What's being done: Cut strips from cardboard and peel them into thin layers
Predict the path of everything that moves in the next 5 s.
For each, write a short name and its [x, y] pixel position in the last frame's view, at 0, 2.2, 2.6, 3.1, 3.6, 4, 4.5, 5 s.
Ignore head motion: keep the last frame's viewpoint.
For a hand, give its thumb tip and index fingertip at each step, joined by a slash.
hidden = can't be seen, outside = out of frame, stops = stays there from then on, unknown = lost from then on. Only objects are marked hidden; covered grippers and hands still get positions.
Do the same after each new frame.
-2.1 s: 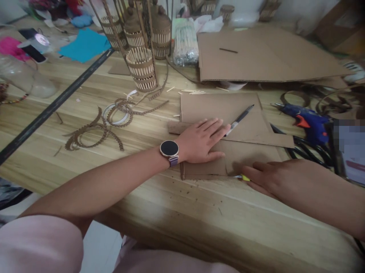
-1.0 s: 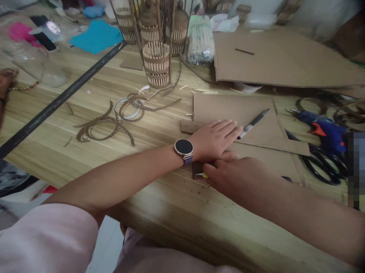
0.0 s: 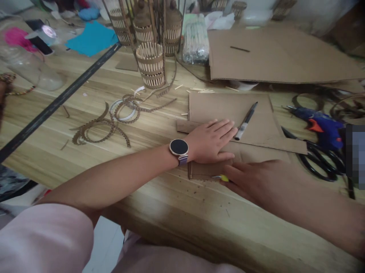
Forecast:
yellow and black utility knife: [225, 179] [272, 189] [349, 148] outside stops
brown cardboard sheet: [241, 147] [241, 147] [241, 147] [241, 147] [237, 151] [233, 152] [228, 150] [231, 143]
long cardboard strip: [242, 137] [242, 137] [242, 137] [242, 137] [240, 130] [237, 131] [233, 130] [239, 123]
left hand: [233, 157]/[236, 130] [231, 155]/[234, 129] [226, 147]/[228, 127] [199, 152]/[199, 130] [196, 170]/[195, 155] [188, 168]/[187, 152] [188, 167]/[184, 144] [184, 157]/[166, 127]
right hand: [228, 175]/[229, 178] [254, 178]/[248, 175] [261, 142]/[264, 141] [308, 161]/[299, 164] [299, 173]/[283, 166] [290, 186]/[273, 167] [278, 184]/[269, 158] [291, 184]/[276, 162]

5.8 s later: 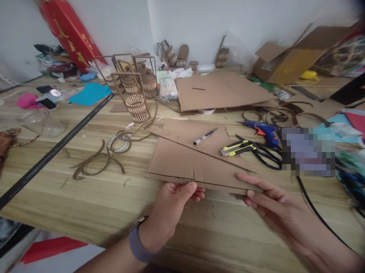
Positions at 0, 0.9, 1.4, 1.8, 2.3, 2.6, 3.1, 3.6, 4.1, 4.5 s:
yellow and black utility knife: [237, 148] [237, 148] [237, 148] [237, 148] [237, 148] [237, 148] [237, 148] [237, 148] [237, 148] [234, 157]
brown cardboard sheet: [197, 162] [189, 167] [190, 168] [192, 168] [198, 168] [200, 168] [200, 169] [200, 170] [193, 169] [191, 169]
long cardboard strip: [200, 146] [192, 149] [199, 155] [202, 158] stops
left hand: [202, 182]/[202, 189] [197, 194]/[200, 192] [210, 205]/[213, 184] [204, 228]/[211, 224] [197, 199]/[196, 170] [201, 198]/[198, 170] [188, 187]/[198, 173] [186, 187]/[196, 175] [182, 199]/[201, 193] [188, 218]/[202, 195]
right hand: [246, 191]/[237, 176] [209, 196]/[201, 176] [213, 197]/[202, 179] [217, 195]/[203, 179] [217, 196]/[203, 180] [216, 196]/[203, 181] [224, 197]/[211, 185] [254, 194]/[232, 183] [247, 183]/[232, 174] [244, 157]/[234, 152]

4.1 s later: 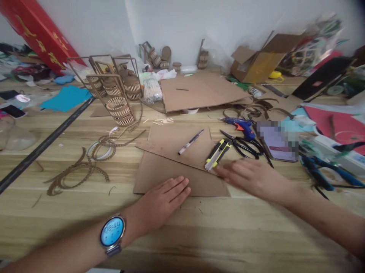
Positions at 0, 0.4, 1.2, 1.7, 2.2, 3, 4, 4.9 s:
yellow and black utility knife: [218, 154] [215, 153] [229, 177] [215, 199] [234, 226] [226, 242] [222, 238] [233, 244]
left hand: [171, 200]/[189, 191] [178, 218]/[190, 193] [178, 215]/[191, 192] [203, 193]/[207, 177] [216, 224]/[223, 210] [214, 257]/[223, 240] [200, 234]/[212, 226] [223, 268]/[227, 242]
right hand: [229, 176]/[216, 169] [227, 152]/[218, 148] [231, 188]/[225, 192] [215, 204]/[198, 204] [228, 234]/[197, 198] [224, 263]/[187, 238] [218, 250]/[188, 214] [230, 267]/[190, 227]

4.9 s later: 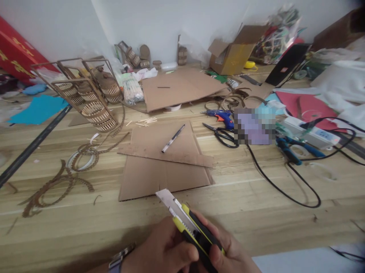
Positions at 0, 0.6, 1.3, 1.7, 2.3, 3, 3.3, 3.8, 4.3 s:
yellow and black utility knife: [193, 231] [266, 187] [240, 189] [240, 184] [236, 184] [232, 187] [233, 180] [230, 181] [222, 185]
brown cardboard sheet: [163, 168] [163, 168] [163, 164] [162, 162] [162, 160] [165, 159] stops
left hand: [200, 254]/[209, 229] [182, 193]/[186, 187] [186, 211]/[200, 186] [188, 190]/[200, 178] [189, 186]/[199, 173] [193, 179]/[200, 165] [175, 177]/[186, 164] stops
right hand: [210, 252]/[178, 222] [267, 198]/[258, 181] [247, 195]/[232, 180] [245, 189]/[231, 176] [241, 192]/[230, 177] [234, 193]/[227, 178] [234, 186]/[228, 172] [233, 189]/[226, 175] [226, 193]/[220, 178]

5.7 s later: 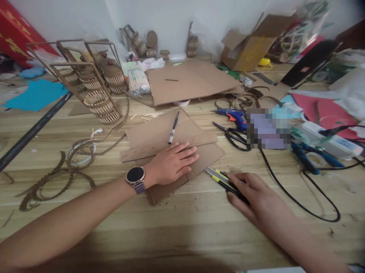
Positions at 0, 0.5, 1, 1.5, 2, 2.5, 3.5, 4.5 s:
yellow and black utility knife: [227, 184] [225, 190] [225, 192] [219, 195] [219, 194] [224, 190] [214, 198] [236, 186]
left hand: [191, 169]/[197, 157] [192, 171]/[198, 159] [191, 170]/[197, 156] [192, 169]/[197, 155] [190, 170]/[195, 157] [181, 170]/[188, 157] [181, 169]/[187, 157] [169, 176]/[171, 150]
right hand: [232, 193]/[224, 178] [228, 196]/[219, 182] [230, 200]/[222, 185] [226, 203]/[217, 188] [222, 201]/[214, 185] [227, 196]/[219, 180] [220, 203]/[210, 189] [239, 193]/[232, 178]

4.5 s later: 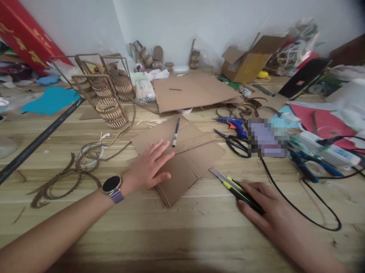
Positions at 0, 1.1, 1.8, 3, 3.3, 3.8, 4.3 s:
yellow and black utility knife: [237, 191] [235, 171] [234, 166] [207, 199] [206, 201] [203, 202] [202, 197]
brown cardboard sheet: [180, 159] [181, 148] [179, 149] [182, 151] stops
long cardboard strip: [176, 149] [175, 139] [174, 142] [174, 142] [174, 142] [174, 142] [176, 146]
left hand: [172, 179]/[174, 154] [163, 180]/[168, 175] [164, 183]/[168, 178] [167, 180]/[176, 169] [167, 183]/[176, 171] stops
right hand: [240, 198]/[233, 184] [236, 178]/[231, 168] [236, 171]/[234, 160] [213, 204]/[200, 190] [211, 207]/[198, 191] [211, 207]/[194, 195] [211, 202]/[194, 190]

